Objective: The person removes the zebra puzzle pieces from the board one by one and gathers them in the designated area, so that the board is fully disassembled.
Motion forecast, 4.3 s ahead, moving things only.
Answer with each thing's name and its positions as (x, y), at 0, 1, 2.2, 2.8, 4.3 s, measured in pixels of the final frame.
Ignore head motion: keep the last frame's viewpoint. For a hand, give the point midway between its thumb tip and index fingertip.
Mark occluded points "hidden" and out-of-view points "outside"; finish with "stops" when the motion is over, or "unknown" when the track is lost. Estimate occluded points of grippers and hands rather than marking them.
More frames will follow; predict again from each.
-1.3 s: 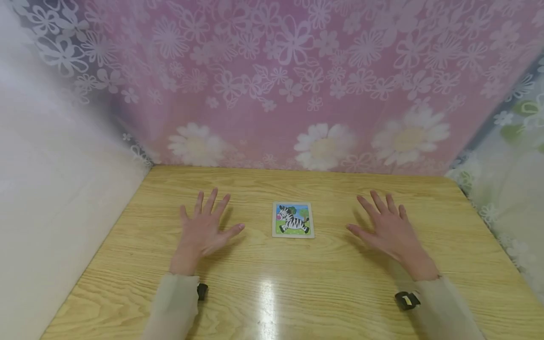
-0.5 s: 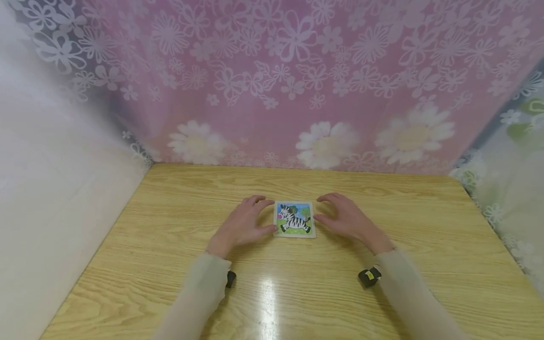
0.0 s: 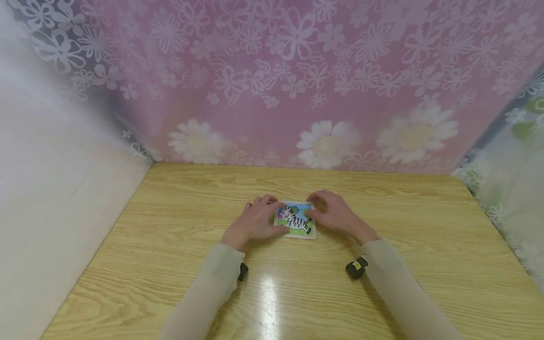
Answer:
blue and green tree puzzle piece: (305, 209) (305, 209) (306, 209) (307, 208) (345, 203)
right hand: (312, 207) (310, 209) (311, 208) (312, 207) (353, 199)

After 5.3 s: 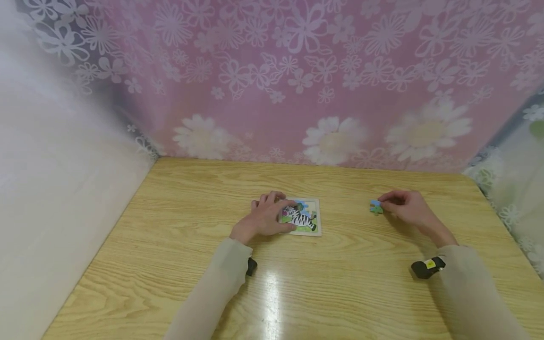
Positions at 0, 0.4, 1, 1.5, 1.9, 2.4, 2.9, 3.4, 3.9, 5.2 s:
right hand: (384, 201) (380, 203) (375, 199) (348, 207) (333, 213) (320, 215) (319, 216) (318, 215) (319, 215) (320, 210)

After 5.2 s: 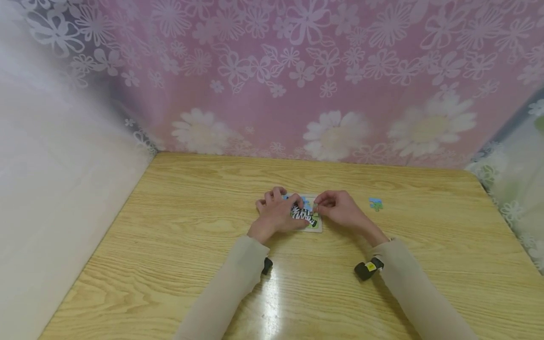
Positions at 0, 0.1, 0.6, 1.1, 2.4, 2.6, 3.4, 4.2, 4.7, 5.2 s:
zebra rump and tail puzzle piece: (311, 210) (312, 209) (333, 206) (355, 199) hidden hidden (361, 204) stops
right hand: (321, 206) (322, 206) (343, 202) (365, 195) (356, 202) (346, 206) (320, 218) (316, 220) (317, 219) (326, 211)

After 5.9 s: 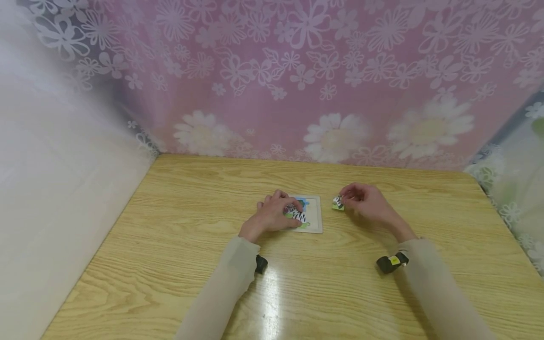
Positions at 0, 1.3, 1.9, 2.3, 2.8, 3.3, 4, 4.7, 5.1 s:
blue sky and mane puzzle piece: (303, 202) (303, 202) (303, 202) (303, 202) (301, 203) (301, 203) (309, 201) (337, 204) (344, 213)
left hand: (307, 217) (307, 215) (301, 205) stops
right hand: (346, 198) (345, 196) (322, 203) (316, 203) (314, 204) (313, 202) (322, 200) (351, 204) (357, 212)

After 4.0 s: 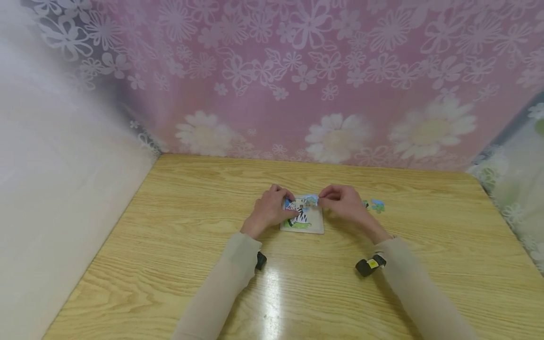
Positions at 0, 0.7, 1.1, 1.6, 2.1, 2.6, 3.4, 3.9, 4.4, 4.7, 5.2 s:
blue sky and mane puzzle piece: (310, 201) (339, 204) (345, 214) (347, 217) stops
right hand: (324, 200) (353, 205) (358, 212) (360, 218) (357, 214) (330, 211) (312, 212) stops

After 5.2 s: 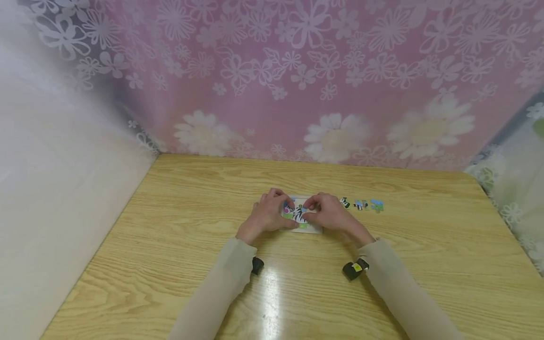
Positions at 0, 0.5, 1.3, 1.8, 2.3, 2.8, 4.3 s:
striped zebra torso puzzle piece: (301, 212) (300, 213) (301, 212) (303, 210) (323, 205) (350, 212) (366, 219)
right hand: (308, 212) (309, 213) (309, 211) (311, 208) (331, 202) (357, 207) (373, 214)

